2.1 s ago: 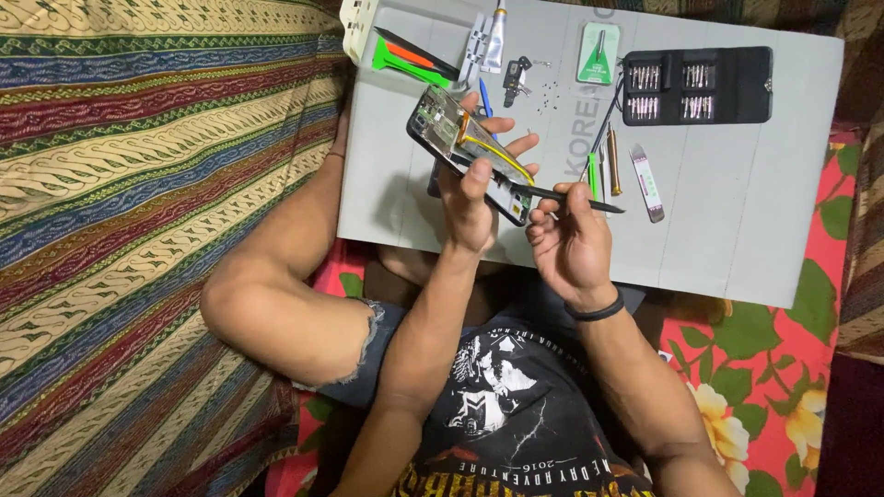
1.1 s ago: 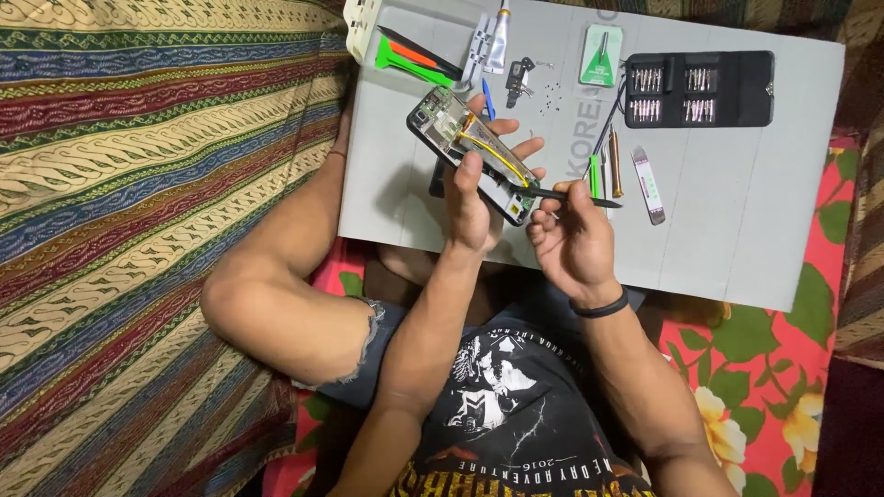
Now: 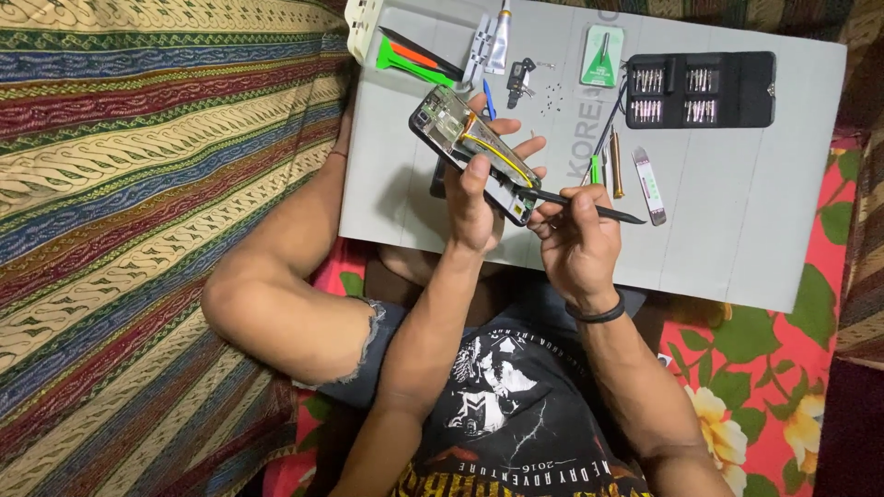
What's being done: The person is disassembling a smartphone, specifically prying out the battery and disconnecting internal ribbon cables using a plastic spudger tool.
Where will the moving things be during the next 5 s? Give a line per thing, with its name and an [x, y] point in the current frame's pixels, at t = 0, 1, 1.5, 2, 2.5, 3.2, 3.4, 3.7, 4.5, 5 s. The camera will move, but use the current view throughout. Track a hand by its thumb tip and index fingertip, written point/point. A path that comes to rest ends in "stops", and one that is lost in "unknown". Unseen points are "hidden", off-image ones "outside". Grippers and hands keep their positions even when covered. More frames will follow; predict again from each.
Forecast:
opened smartphone body: [472, 157] [463, 151] [469, 153] [483, 157] [486, 156] [481, 158] [479, 154] [466, 151] [503, 174] [498, 167]
black plastic spudger: [581, 206] [610, 226] [591, 220] [583, 202] [571, 205] [566, 202] [591, 199] [620, 187] [614, 169] [612, 176]
silver battery with yellow edge: [496, 153] [485, 146] [491, 148] [503, 155] [505, 156] [499, 157] [494, 153] [480, 152] [516, 184] [511, 174]
left hand: [480, 157]/[477, 99] [479, 156]/[452, 94] [489, 164]/[461, 94] [482, 154]/[498, 99] [487, 159]/[500, 99] [471, 159]/[494, 104] [472, 149]/[488, 102] [455, 139]/[475, 102] [498, 169]/[541, 127] [500, 158]/[528, 124]
right hand: [586, 197]/[571, 194] [614, 212]/[601, 210] [573, 201]/[565, 204] [589, 192]/[570, 193] [581, 192]/[560, 196] [580, 191]/[561, 195] [606, 188]/[584, 187] [618, 181]/[612, 168] [618, 161]/[605, 152] [601, 172]/[598, 155]

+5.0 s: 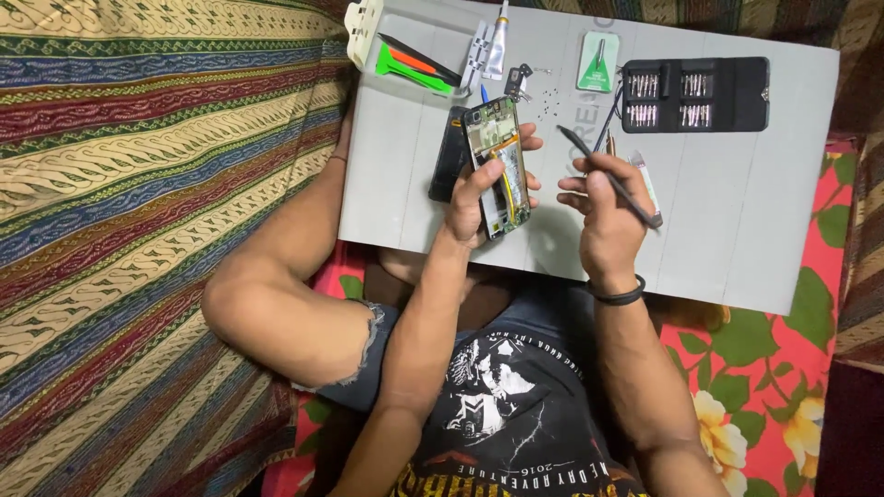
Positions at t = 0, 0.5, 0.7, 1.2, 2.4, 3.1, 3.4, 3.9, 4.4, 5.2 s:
opened smartphone body: [496, 168] [483, 159] [488, 162] [509, 165] [583, 151] [561, 159] [538, 169] [528, 176] [526, 191] [607, 168]
black plastic spudger: [609, 177] [569, 178] [572, 178] [556, 179] [642, 166] [616, 172] [586, 183] [570, 190] [572, 197] [669, 182]
silver battery with yellow edge: [508, 175] [497, 164] [497, 168] [519, 169] [599, 151] [572, 160] [550, 169] [546, 187] [536, 185] [623, 170]
left hand: [497, 160]/[526, 126] [490, 142]/[506, 126] [498, 147]/[509, 132] [504, 141]/[511, 158] [527, 162]/[523, 155] [520, 154]/[507, 176] [521, 150]/[521, 136] [553, 174]/[555, 168] [511, 145]/[508, 141] [507, 112]/[489, 94]
right hand: [598, 173]/[595, 156] [577, 185]/[564, 163] [575, 183]/[584, 158] [513, 201]/[539, 179] [597, 167]/[601, 167] [574, 179]/[580, 179] [556, 185]/[562, 182] [545, 188]/[553, 192] [547, 199]/[552, 195] [631, 183]/[640, 180]

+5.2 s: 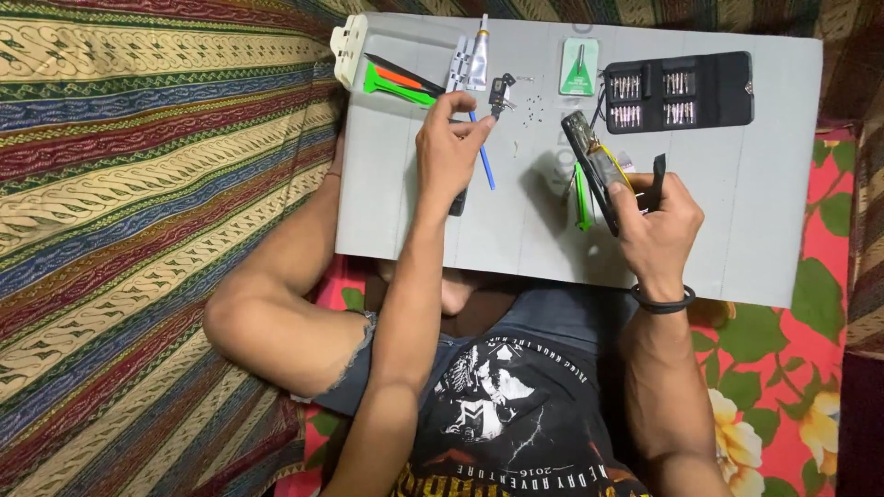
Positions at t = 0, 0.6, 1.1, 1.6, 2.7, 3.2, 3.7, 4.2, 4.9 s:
opened smartphone body: [594, 173] [596, 173] [602, 172] [654, 165] [677, 170] [654, 167] [549, 159] [515, 153] [529, 155]
black plastic spudger: [656, 185] [657, 186] [663, 186] [718, 184] [743, 194] [720, 190] [626, 182] [589, 196] [597, 194]
silver battery with yellow edge: [610, 174] [613, 173] [617, 173] [670, 164] [692, 169] [667, 165] [568, 164] [536, 156] [550, 158]
left hand: [493, 121]/[475, 104] [486, 136]/[487, 130] [476, 129]/[481, 123] [495, 130]/[493, 123] [601, 77]/[600, 74] [620, 68]/[607, 41] [534, 147]/[563, 119] [520, 138]/[538, 116] [564, 175]/[533, 119]
right hand: [618, 186]/[627, 183] [620, 187]/[627, 182] [625, 189]/[632, 184] [675, 182]/[683, 180] [697, 189]/[705, 187] [673, 185]/[680, 183] [570, 187]/[583, 172] [551, 187]/[554, 177] [560, 186]/[565, 174]

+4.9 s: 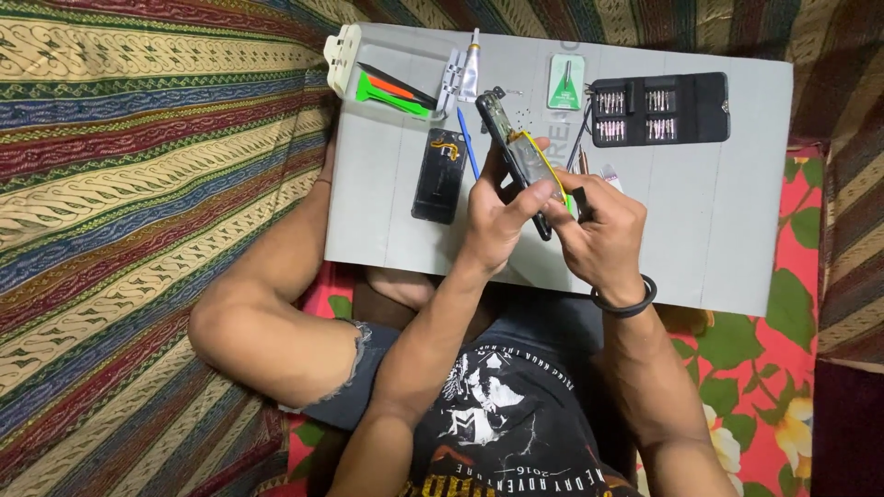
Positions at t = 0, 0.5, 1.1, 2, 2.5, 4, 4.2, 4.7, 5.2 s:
opened smartphone body: [515, 166] [520, 167] [520, 168] [518, 167] [513, 163] [493, 186] [489, 188] [494, 188] [518, 190]
black plastic spudger: [581, 203] [586, 206] [597, 203] [611, 181] [589, 184] [575, 213] [576, 214] [584, 216] [572, 206]
silver battery with yellow edge: [536, 168] [543, 170] [548, 169] [546, 167] [534, 165] [515, 184] [510, 185] [514, 187] [535, 196]
left hand: [549, 184]/[519, 131] [557, 196]/[534, 142] [552, 202]/[550, 148] [541, 197]/[545, 150] [513, 170]/[533, 142] [436, 178]/[502, 123] [427, 173]/[503, 125] [445, 169]/[508, 131] [513, 186]/[533, 138]
right hand: [546, 195]/[550, 183] [553, 193]/[554, 181] [561, 189]/[559, 182] [556, 187]/[551, 181] [546, 198]/[548, 179] [537, 209]/[536, 200] [531, 217]/[533, 203] [536, 219]/[540, 201] [528, 208]/[536, 188]

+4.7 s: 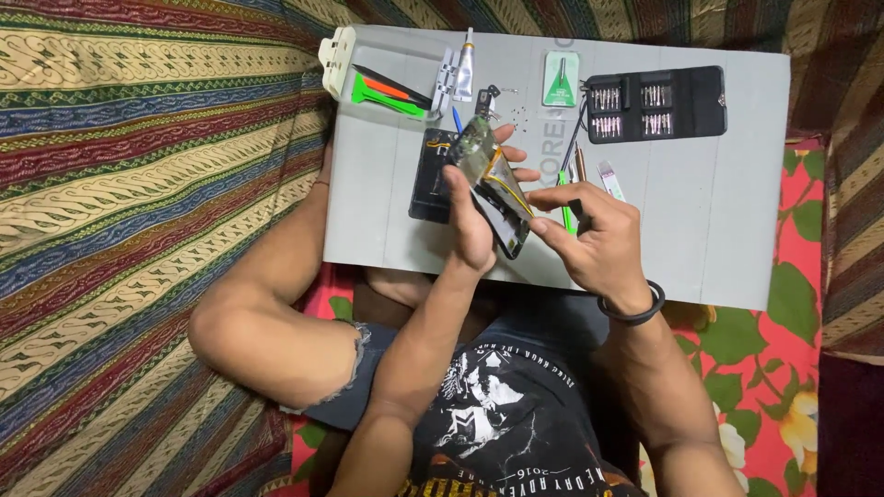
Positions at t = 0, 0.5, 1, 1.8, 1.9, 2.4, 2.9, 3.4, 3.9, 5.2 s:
opened smartphone body: [488, 186] [511, 188] [513, 187] [516, 194] [515, 194] [513, 192] [513, 191] [511, 190] [512, 191] [511, 198]
black plastic spudger: [577, 213] [565, 203] [563, 203] [558, 213] [556, 211] [560, 200] [566, 186] [576, 176] [585, 171] [562, 199]
silver battery with yellow edge: [507, 185] [527, 193] [531, 193] [532, 194] [530, 193] [533, 194] [538, 198] [540, 207] [544, 206] [534, 194]
left hand: [437, 168]/[501, 129] [505, 184]/[526, 135] [502, 208]/[523, 134] [539, 205]/[533, 147] [535, 204]/[531, 147] [530, 194]/[533, 147] [527, 186]/[530, 146] [525, 180]/[529, 145] [528, 176]/[528, 145] [544, 197]/[508, 145]
right hand: [529, 216]/[533, 198] [521, 206]/[528, 186] [523, 201]/[528, 192] [532, 196]/[527, 205] [529, 195]/[527, 207] [532, 193]/[539, 208] [534, 187]/[536, 201] [535, 189]/[536, 196] [538, 184]/[540, 191] [539, 193]/[527, 188]

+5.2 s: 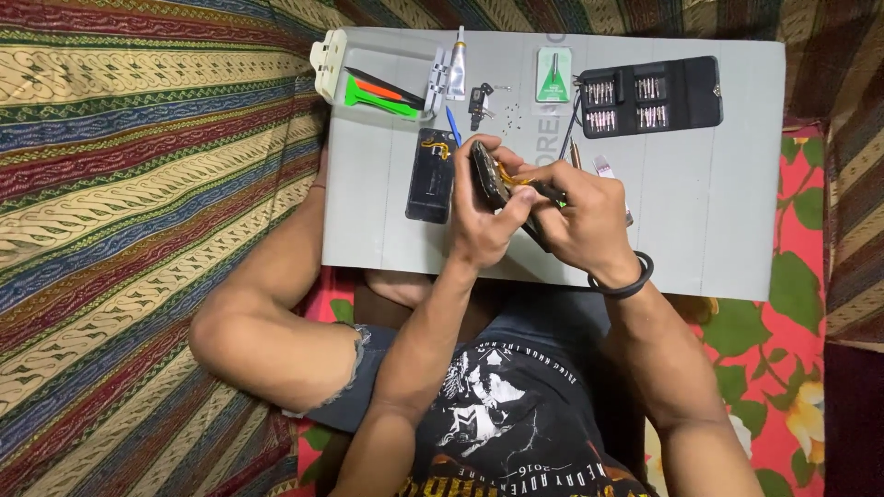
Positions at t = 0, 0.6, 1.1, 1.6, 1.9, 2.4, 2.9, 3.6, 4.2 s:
opened smartphone body: [504, 195] [504, 201] [498, 204] [496, 203] [498, 202] [491, 197] [485, 177] [493, 166] [495, 172]
black plastic spudger: [555, 195] [576, 179] [562, 186] [563, 178] [572, 174] [561, 174] [575, 188] [568, 199] [584, 197]
silver battery with yellow edge: [526, 191] [537, 194] [522, 193] [525, 195] [527, 196] [518, 189] [516, 167] [531, 163] [538, 166]
left hand: [536, 193]/[499, 142] [528, 204]/[498, 143] [488, 201]/[488, 134] [495, 194]/[490, 134] [499, 200]/[492, 138] [484, 180]/[475, 136] [480, 175]/[443, 112] [563, 201]/[525, 148] [550, 212]/[535, 167]
right hand: [532, 189]/[519, 185] [541, 175]/[543, 183] [524, 189]/[528, 185] [535, 172]/[532, 181] [536, 169]/[535, 179] [522, 198]/[529, 171] [527, 191]/[537, 182] [541, 188]/[541, 175] [548, 186]/[551, 185]

